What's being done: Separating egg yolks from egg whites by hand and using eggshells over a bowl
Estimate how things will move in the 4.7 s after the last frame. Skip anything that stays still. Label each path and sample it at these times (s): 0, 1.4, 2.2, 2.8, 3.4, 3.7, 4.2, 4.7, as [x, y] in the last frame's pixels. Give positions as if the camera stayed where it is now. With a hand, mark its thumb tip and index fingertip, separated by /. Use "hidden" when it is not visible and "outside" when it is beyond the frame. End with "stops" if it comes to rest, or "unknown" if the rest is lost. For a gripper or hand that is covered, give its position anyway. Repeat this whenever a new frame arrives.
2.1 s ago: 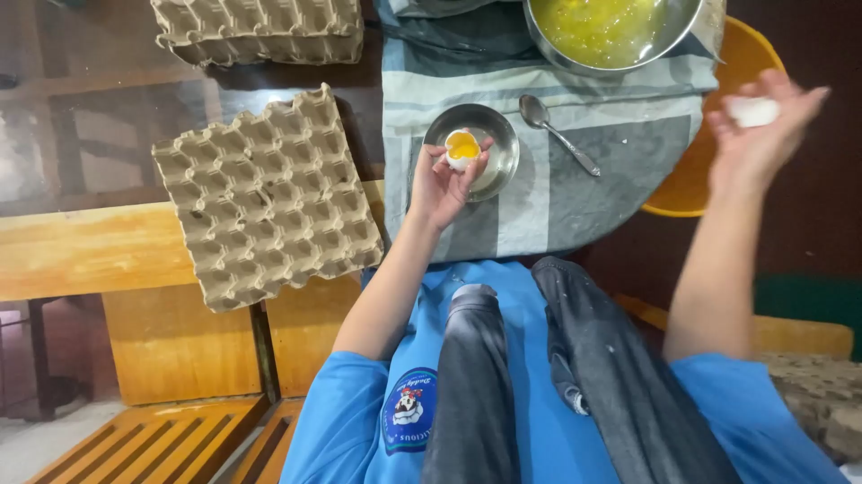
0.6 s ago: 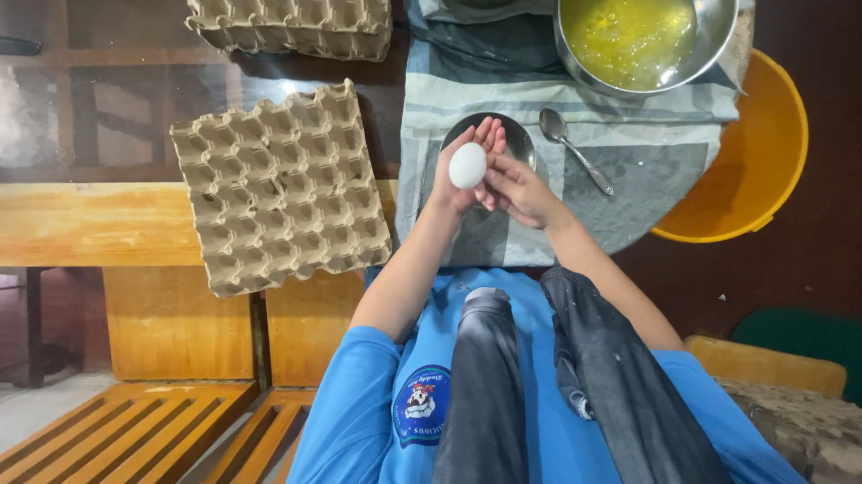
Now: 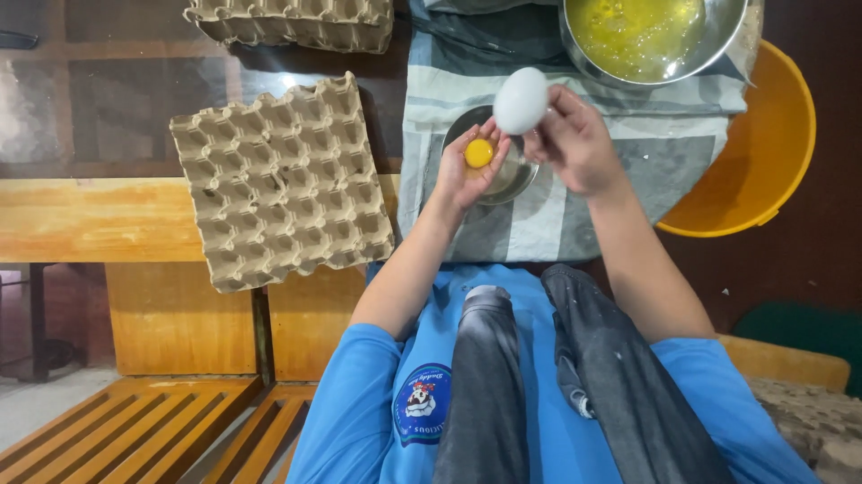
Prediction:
egg yolk: [478, 153] [483, 153] [485, 152] [489, 157] [504, 155] [505, 153] [506, 151] [510, 147]
larger white eggshell half: [520, 101] [532, 116] hidden hidden hidden hidden hidden hidden
left hand: [477, 128]/[496, 117] [485, 126]/[503, 121] [486, 130]/[505, 121] [470, 139]/[495, 127] [457, 152]/[480, 132] [449, 159]/[469, 139] stops
right hand: [542, 115]/[531, 112] [557, 136]/[539, 128] [717, 119]/[705, 99] [532, 125]/[500, 113] [527, 132]/[501, 121] [528, 133]/[506, 122] [528, 131]/[508, 122] [531, 126]/[511, 117]

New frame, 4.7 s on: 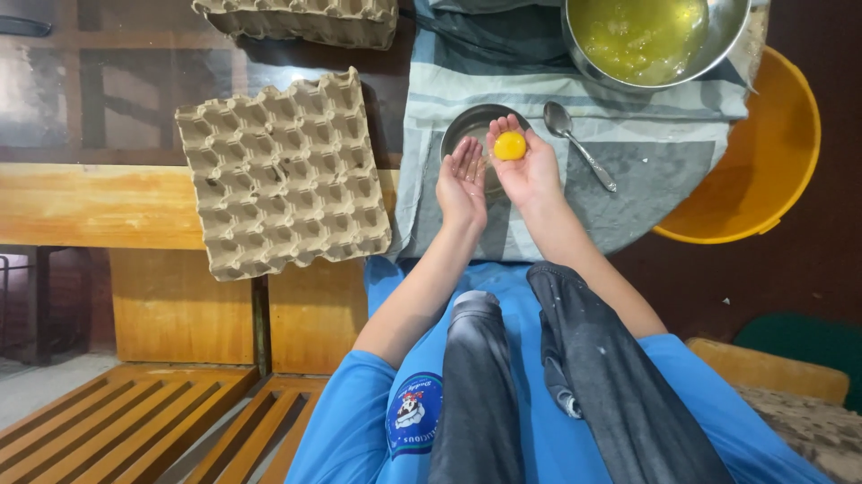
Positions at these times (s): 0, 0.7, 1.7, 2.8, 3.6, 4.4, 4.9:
egg yolk: [509, 147] [525, 133] [535, 107] [518, 132] stops
left hand: [447, 156]/[466, 138] [444, 158]/[461, 138] [452, 153]/[465, 136] [487, 131]/[499, 143] [484, 131]/[494, 141] [486, 131]/[487, 148] [484, 121]/[489, 122]
right hand: [530, 126]/[511, 117] [548, 114]/[526, 102] [556, 81]/[536, 66] [540, 113]/[517, 101] stops

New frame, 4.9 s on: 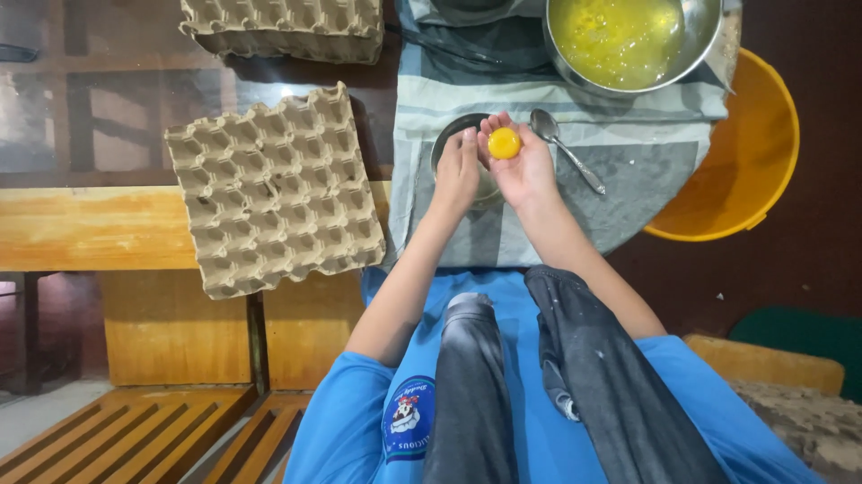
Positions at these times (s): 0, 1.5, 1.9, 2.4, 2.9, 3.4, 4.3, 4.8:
egg yolk: [504, 144] [475, 163] [473, 165] [482, 161] [480, 164] [488, 162] [493, 150] [467, 161]
left hand: [470, 130]/[475, 131] [465, 139]/[494, 129] [462, 139]/[485, 134] [442, 137]/[484, 134] [430, 143]/[472, 135] [440, 134]/[478, 128] [454, 138]/[497, 142] [464, 134]/[487, 130]
right hand: [524, 123]/[500, 113] [544, 91]/[508, 91] [521, 104]/[476, 112] [523, 119]/[488, 115] [505, 133]/[477, 130] [503, 136]/[475, 134] [496, 127]/[480, 116] [502, 120]/[478, 112]

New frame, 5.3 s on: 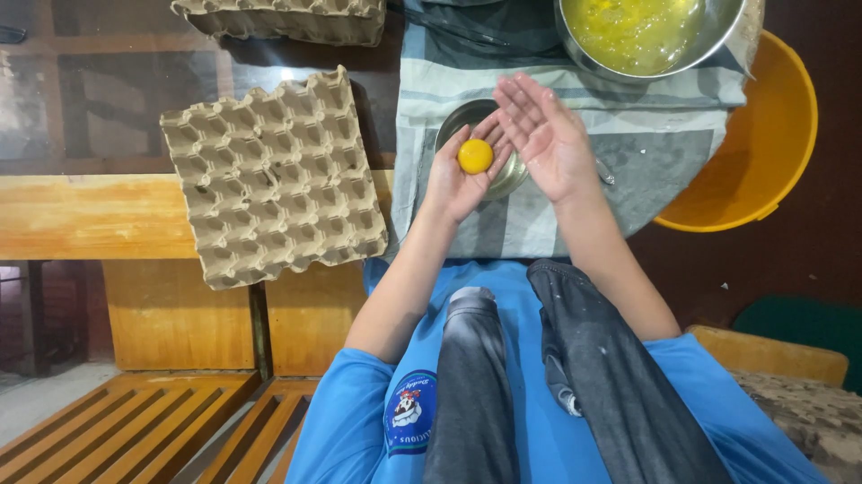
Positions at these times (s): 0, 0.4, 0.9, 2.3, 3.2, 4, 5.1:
egg yolk: [474, 156] [477, 157] [463, 159] [477, 155] [484, 157] [473, 144] outside
left hand: [469, 126]/[500, 111] [470, 128]/[502, 114] [450, 135]/[476, 120] [472, 127]/[492, 123] [490, 129]/[501, 136] [481, 116]/[492, 123] outside
right hand: [542, 93]/[516, 76] [544, 100]/[521, 69] [504, 152]/[553, 91] [513, 168]/[522, 137] [511, 161]/[526, 134] [517, 154]/[551, 104] [518, 168]/[526, 137]

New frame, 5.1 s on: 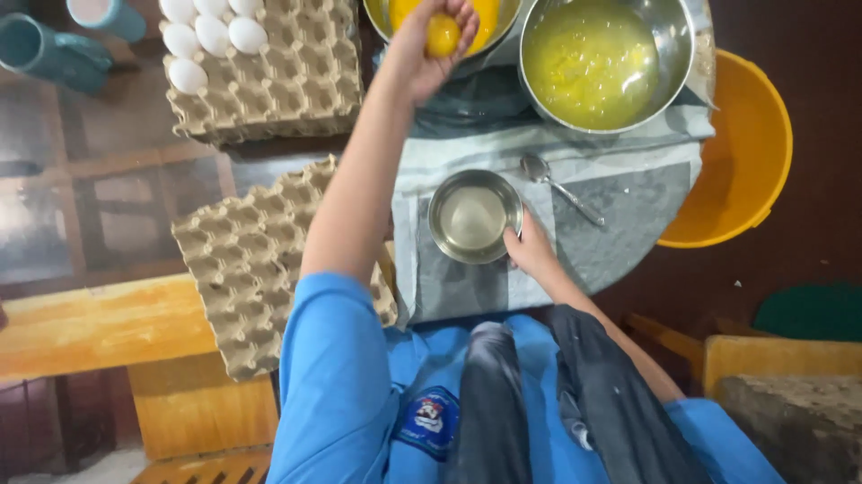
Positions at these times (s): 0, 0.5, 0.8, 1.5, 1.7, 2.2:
left hand: outside/[457, 5] [424, 15]/[422, 25] [455, 18]/outside [467, 270]/[474, 219] [451, 281]/[457, 240] [413, 244]/[403, 221]

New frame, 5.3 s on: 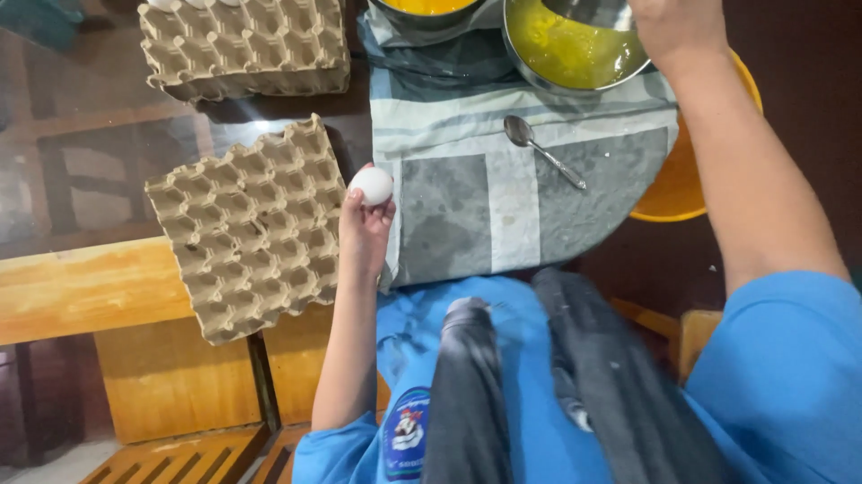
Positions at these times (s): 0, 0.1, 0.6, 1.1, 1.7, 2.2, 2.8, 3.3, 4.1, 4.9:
small steel bowl: [590, 7] [587, 15] [578, 71] [458, 181] stops
metal spoon: [543, 152] [543, 152] [543, 152] [543, 152] [536, 150] [542, 148] [480, 180] [483, 180] [536, 154] [543, 161]
whole white egg: [370, 187] [370, 178] [395, 150] [419, 187] [431, 185] [445, 175] [452, 165] [451, 170] [453, 161] [457, 171]
left hand: [356, 187]/[365, 168] [361, 183]/[369, 162] [384, 151]/[385, 134] [410, 185]/[408, 171] [425, 186]/[421, 172] [448, 180]/[436, 157] [451, 171]/[443, 148] [453, 173]/[446, 148] [450, 166]/[448, 141] [457, 179]/[459, 149]
right hand: [666, 6]/[638, 0] [665, 8]/[637, 0] [598, 109]/[620, 87] [489, 169]/[489, 148] [543, 152]/[553, 138] [554, 159]/[549, 155] [507, 188]/[492, 178] [508, 191]/[494, 181] [551, 165]/[543, 150] [458, 183]/[456, 172]

